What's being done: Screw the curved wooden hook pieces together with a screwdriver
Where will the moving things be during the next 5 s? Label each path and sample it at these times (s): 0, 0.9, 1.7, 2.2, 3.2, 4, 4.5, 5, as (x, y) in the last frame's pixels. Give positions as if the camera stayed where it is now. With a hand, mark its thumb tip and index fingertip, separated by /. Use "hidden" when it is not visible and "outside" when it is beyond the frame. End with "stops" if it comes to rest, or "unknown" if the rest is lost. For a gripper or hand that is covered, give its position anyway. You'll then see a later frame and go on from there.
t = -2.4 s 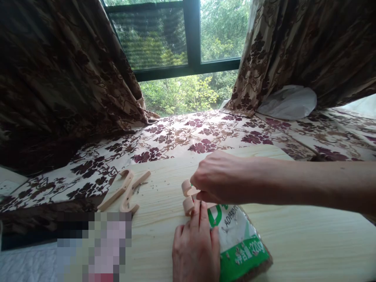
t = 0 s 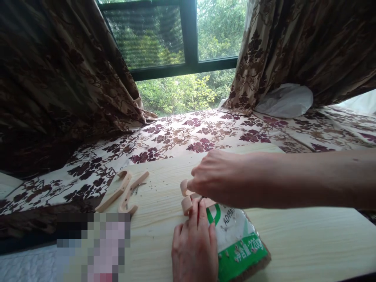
left hand: (201, 223)/(202, 201) (202, 224)/(203, 202) (203, 224)/(203, 202) (203, 225)/(202, 203) (204, 226)/(206, 209) (203, 225)/(204, 203) (205, 232)/(204, 206) (203, 228)/(202, 203)
right hand: (206, 192)/(206, 194) (209, 187)/(215, 192) (207, 190)/(214, 194) (202, 192)/(205, 197) (195, 203)/(204, 205) (194, 197)/(200, 198) (201, 185)/(198, 194) (201, 186)/(198, 196)

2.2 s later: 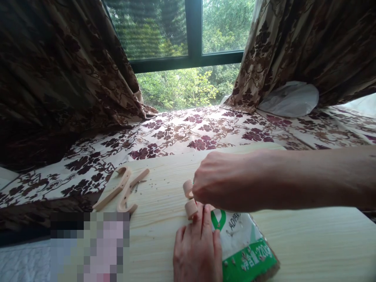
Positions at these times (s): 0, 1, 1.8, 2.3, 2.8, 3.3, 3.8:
left hand: (207, 228)/(207, 205) (208, 229)/(210, 211) (208, 228)/(208, 205) (209, 236)/(208, 208) (207, 231)/(206, 204) (206, 230)/(205, 205) (210, 233)/(205, 206)
right hand: (210, 195)/(213, 201) (201, 207)/(213, 210) (201, 200)/(207, 201) (209, 187)/(205, 197) (209, 189)/(205, 199) (207, 189)/(205, 197) (202, 193)/(205, 193)

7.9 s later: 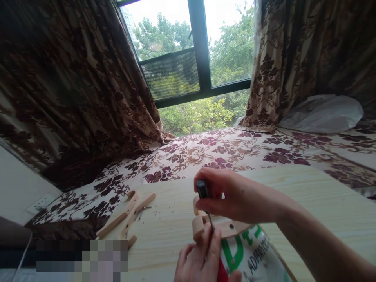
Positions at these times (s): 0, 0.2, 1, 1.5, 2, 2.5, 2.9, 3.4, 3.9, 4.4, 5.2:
dark-handled screwdriver: (204, 197) (203, 199) (209, 196) (208, 195) (209, 195) (209, 199) (206, 200) (205, 199) (206, 195) (212, 192) (205, 200)
right hand: (201, 206)/(201, 197) (204, 211)/(196, 200) (210, 207)/(213, 205) (204, 204)/(214, 202) (206, 207)/(211, 204) (205, 210)/(202, 206) (207, 212)/(203, 206) (205, 212)/(200, 205) (202, 208)/(204, 204) (208, 204)/(209, 202) (205, 210)/(199, 209)

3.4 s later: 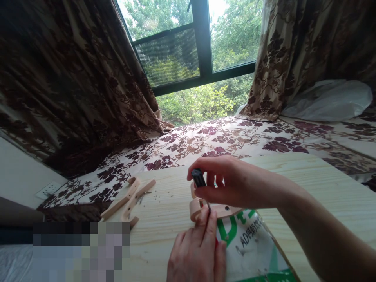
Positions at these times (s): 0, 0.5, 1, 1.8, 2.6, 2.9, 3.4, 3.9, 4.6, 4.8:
dark-handled screwdriver: (200, 183) (201, 180) (207, 177) (200, 184) (199, 188) (204, 180) (205, 185) (205, 187) (198, 183) (198, 184)
left hand: (218, 243)/(214, 212) (218, 243)/(214, 213) (216, 245)/(213, 216) (215, 247)/(213, 223) (217, 245)/(214, 224) (216, 244)/(213, 220) unknown
right hand: (199, 195)/(195, 189) (196, 191)/(199, 188) (203, 188)/(204, 186) (200, 193)/(194, 193) (202, 200)/(199, 198) (203, 191)/(202, 191) (204, 196)/(201, 194) (205, 200)/(200, 198) (198, 197)/(199, 193) (200, 198)/(198, 194)

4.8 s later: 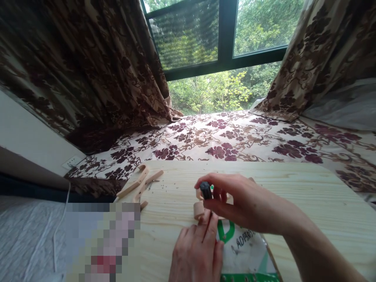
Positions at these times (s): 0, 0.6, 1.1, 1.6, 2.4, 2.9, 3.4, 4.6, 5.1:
left hand: (217, 239)/(217, 215) (217, 240)/(217, 214) (216, 241)/(216, 215) (216, 241)/(216, 215) (210, 235)/(215, 210) stops
right hand: (207, 205)/(206, 201) (207, 202)/(207, 201) (209, 203)/(203, 199) (210, 209)/(200, 202) (200, 194)/(203, 192) (203, 192)/(212, 193) (203, 199)/(209, 200) (200, 194)/(209, 195) (209, 193)/(216, 196)

